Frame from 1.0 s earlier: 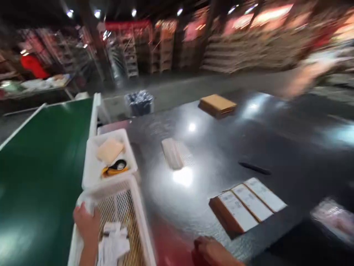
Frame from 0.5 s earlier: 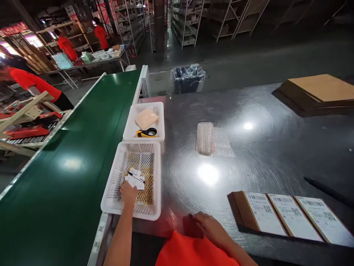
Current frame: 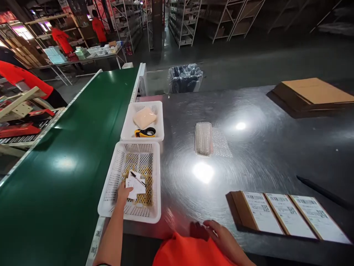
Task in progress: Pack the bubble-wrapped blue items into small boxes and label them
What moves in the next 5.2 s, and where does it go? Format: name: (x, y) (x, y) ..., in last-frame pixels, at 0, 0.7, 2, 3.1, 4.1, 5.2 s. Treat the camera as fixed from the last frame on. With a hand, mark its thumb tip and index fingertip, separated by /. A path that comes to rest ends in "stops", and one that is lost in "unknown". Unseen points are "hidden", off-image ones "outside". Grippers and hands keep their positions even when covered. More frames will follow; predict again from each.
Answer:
bunch of white printed paper slips: (135, 185) (130, 189) (140, 196) (184, 222) (210, 251) (207, 242)
left hand: (133, 188)/(131, 184) (128, 195)/(126, 190) (132, 201)/(128, 186) (192, 224)/(176, 198) (210, 242)/(198, 223) (217, 243)/(203, 228)
right hand: (206, 225)/(201, 227) (135, 191)/(139, 192) (158, 198)/(162, 193) (202, 221)/(191, 213) (200, 229)/(198, 232) (199, 211)/(195, 203)

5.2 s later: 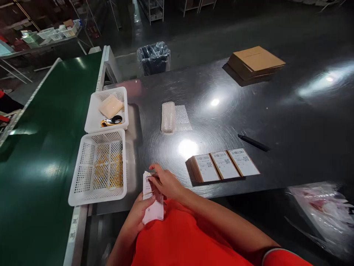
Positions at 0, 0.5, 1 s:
bunch of white printed paper slips: (153, 198) (110, 176) (102, 163)
left hand: (157, 195)/(155, 190) (113, 172)/(115, 170) (139, 178)/(139, 173)
right hand: (150, 177)/(149, 172) (161, 172)/(159, 173) (165, 197)/(166, 193)

